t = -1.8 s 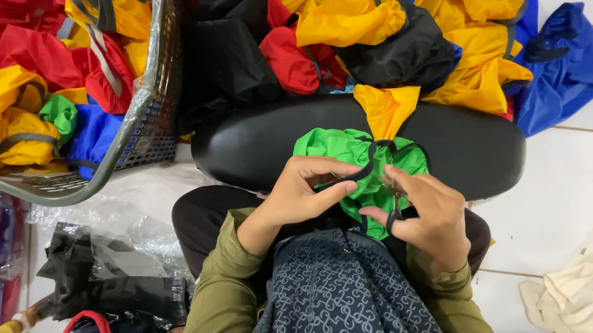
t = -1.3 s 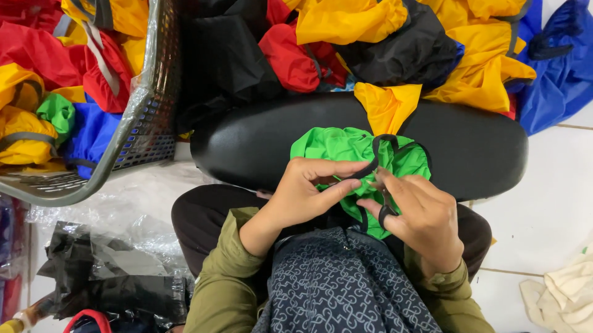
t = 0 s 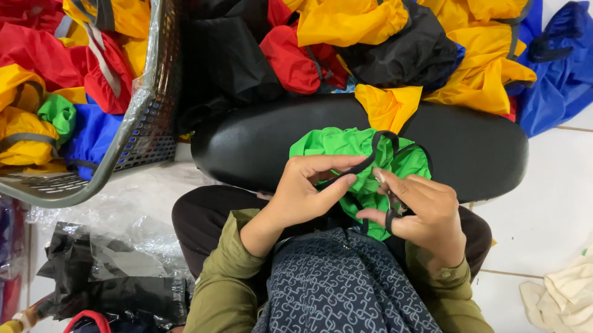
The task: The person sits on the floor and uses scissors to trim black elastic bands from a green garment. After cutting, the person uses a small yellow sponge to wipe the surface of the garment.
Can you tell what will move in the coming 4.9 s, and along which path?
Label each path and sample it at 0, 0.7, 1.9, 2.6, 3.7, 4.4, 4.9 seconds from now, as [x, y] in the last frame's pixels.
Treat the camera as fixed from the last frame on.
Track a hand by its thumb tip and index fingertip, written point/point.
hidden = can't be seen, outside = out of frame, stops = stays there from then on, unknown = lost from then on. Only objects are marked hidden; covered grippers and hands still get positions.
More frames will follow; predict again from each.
black-handled scissors: [389, 200] [375, 196] [378, 191] [371, 187] [381, 187] [375, 186] [376, 186]
left hand: [357, 177]/[363, 153] [352, 175]/[354, 135] [354, 176]/[355, 139] [353, 171]/[351, 137] [353, 168]/[348, 131] [356, 167]/[357, 140] [353, 166]/[350, 134]
right hand: [360, 204]/[376, 172] [359, 194]/[368, 176] [366, 185]/[372, 166] [368, 181]/[367, 163] [359, 184]/[370, 160] [363, 183]/[372, 161] [353, 184]/[365, 161]

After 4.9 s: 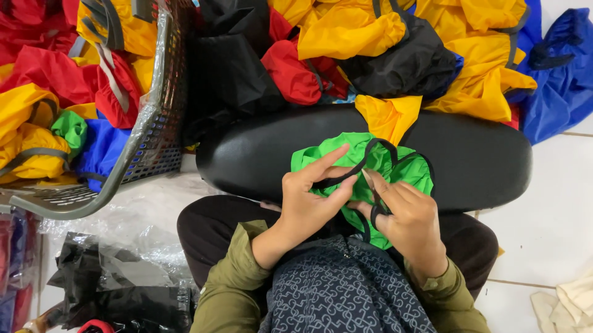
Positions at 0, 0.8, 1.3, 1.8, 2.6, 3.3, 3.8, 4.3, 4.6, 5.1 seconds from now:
green garment with black elastic trim: [363, 178] [362, 177] [363, 177] [362, 178] [367, 178] [400, 139] [302, 153] [306, 153] [309, 164] [303, 165]
black-handled scissors: [375, 197] [375, 196] [374, 197] [372, 196] [472, 174] [570, 300] [529, 204] [502, 209] [474, 215] [474, 215]
left hand: [352, 177]/[347, 147] [354, 178]/[354, 151] [354, 177]/[353, 150] [348, 174]/[343, 143] [341, 238]/[357, 244] [237, 165]/[211, 163] [202, 143]/[205, 142] [200, 149]/[198, 142] [235, 156]/[230, 143] [316, 163]/[322, 160]
right hand: [353, 195]/[364, 173] [356, 197]/[367, 175] [360, 197]/[366, 179] [347, 200]/[366, 176] [470, 166]/[477, 144] [505, 266]/[555, 235] [501, 187]/[546, 199] [509, 197]/[519, 200] [520, 196]/[516, 191] [429, 154]/[425, 146]

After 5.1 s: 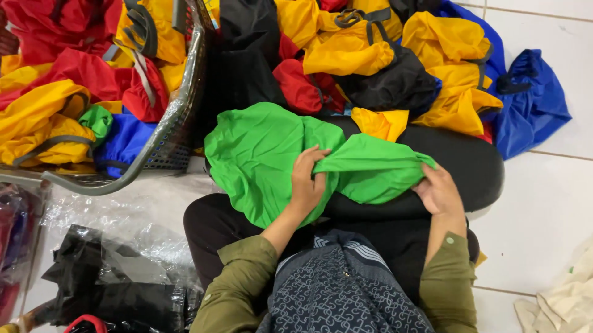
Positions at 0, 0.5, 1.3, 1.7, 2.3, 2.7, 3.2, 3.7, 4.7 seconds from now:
green garment with black elastic trim: [310, 162] [382, 188] [370, 186] [358, 183] [331, 165] [327, 159] [325, 155] [321, 157] [328, 166]
left hand: [321, 164]/[326, 161] [264, 147]/[259, 138] [269, 159]/[263, 153] [227, 150]/[234, 147] [214, 144]/[220, 137] [213, 143]/[217, 138] [212, 146]/[213, 142] [213, 151]/[214, 145] [311, 174]/[304, 149]
right hand: [419, 163]/[416, 157] [517, 187]/[509, 193] [500, 186]/[503, 187] [511, 184]/[507, 179] [332, 164]/[332, 148] [332, 153]/[331, 135] [339, 151]/[340, 131] [338, 151]/[338, 131] [460, 147]/[459, 158]

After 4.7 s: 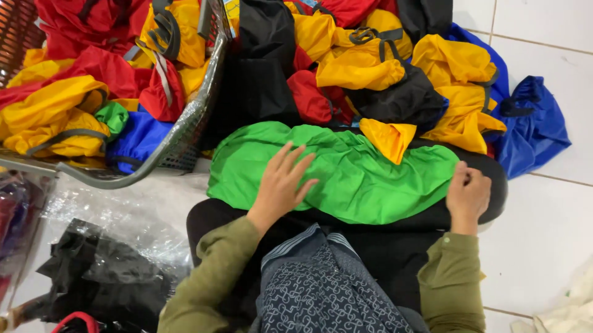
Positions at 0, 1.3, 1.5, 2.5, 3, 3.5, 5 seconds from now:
green garment with black elastic trim: [334, 174] [353, 176] [352, 174] [356, 180] [363, 184] stops
small yellow sponge: [482, 276] [482, 276] [482, 276] hidden hidden [496, 290] [453, 180]
left hand: [318, 180]/[312, 156] [349, 194]/[362, 176] [349, 193]/[360, 174] [361, 203]/[374, 174] [360, 204]/[373, 175] [364, 200]/[371, 173] [313, 184]/[304, 140]
right hand: [462, 163]/[461, 174] [516, 182]/[500, 167] [508, 168]/[495, 156] [483, 218]/[482, 222] unknown

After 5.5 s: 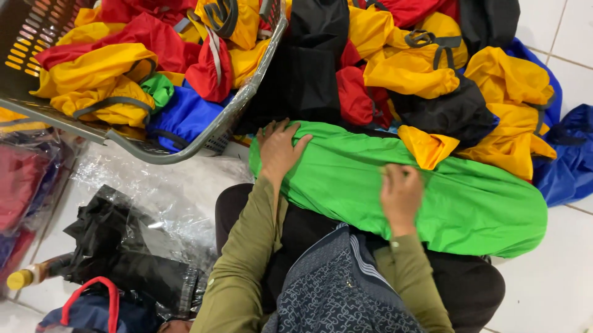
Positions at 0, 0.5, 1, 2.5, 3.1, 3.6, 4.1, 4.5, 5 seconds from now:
green garment with black elastic trim: [397, 190] [397, 190] [397, 190] [397, 190] [397, 190] [389, 179] [386, 185] [382, 181] [384, 180]
small yellow sponge: [386, 172] [361, 171] [491, 191] [507, 205] [498, 211] [390, 192] [387, 187] stops
left hand: [312, 138]/[298, 125] [343, 198]/[358, 161] [338, 185]/[332, 137] [343, 201]/[355, 154] [342, 186]/[347, 152] [259, 137]/[252, 139] [245, 138]/[243, 131] [250, 121]/[241, 135] [246, 117]/[234, 124]
right hand: [386, 178]/[389, 168] [357, 177]/[363, 168] [494, 188]/[503, 190] [495, 205]/[504, 198] [489, 208]/[497, 205] [383, 194]/[386, 185] [378, 190]/[383, 182] stops

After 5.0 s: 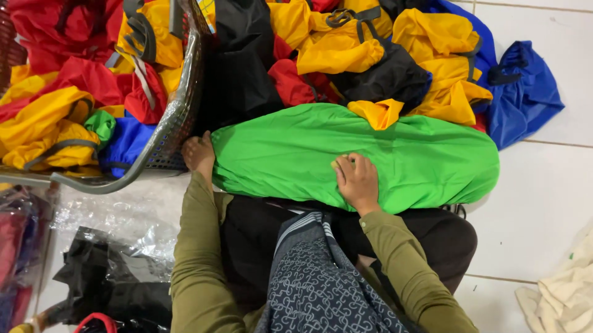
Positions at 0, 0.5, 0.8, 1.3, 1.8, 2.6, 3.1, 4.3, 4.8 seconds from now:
green garment with black elastic trim: [354, 159] [369, 162] [386, 165] [369, 165] [431, 201] [442, 196] [379, 170] [381, 139] [355, 154]
small yellow sponge: [336, 165] [339, 165] [360, 165] [466, 175] [592, 216] [589, 215] [562, 160] hidden [495, 206]
left hand: [208, 130]/[200, 139] [240, 121]/[242, 134] [283, 151]/[279, 143] [291, 163]/[291, 159] [318, 217]/[320, 209] [355, 235]/[378, 229] [256, 141]/[263, 131] [186, 139]/[201, 114] [242, 192]/[241, 158]
right hand: [336, 168]/[339, 159] [336, 170]/[340, 161] [364, 172]/[365, 158] [468, 175]/[467, 173] outside/[587, 208] [569, 210]/[575, 201] [557, 154]/[564, 152] unknown

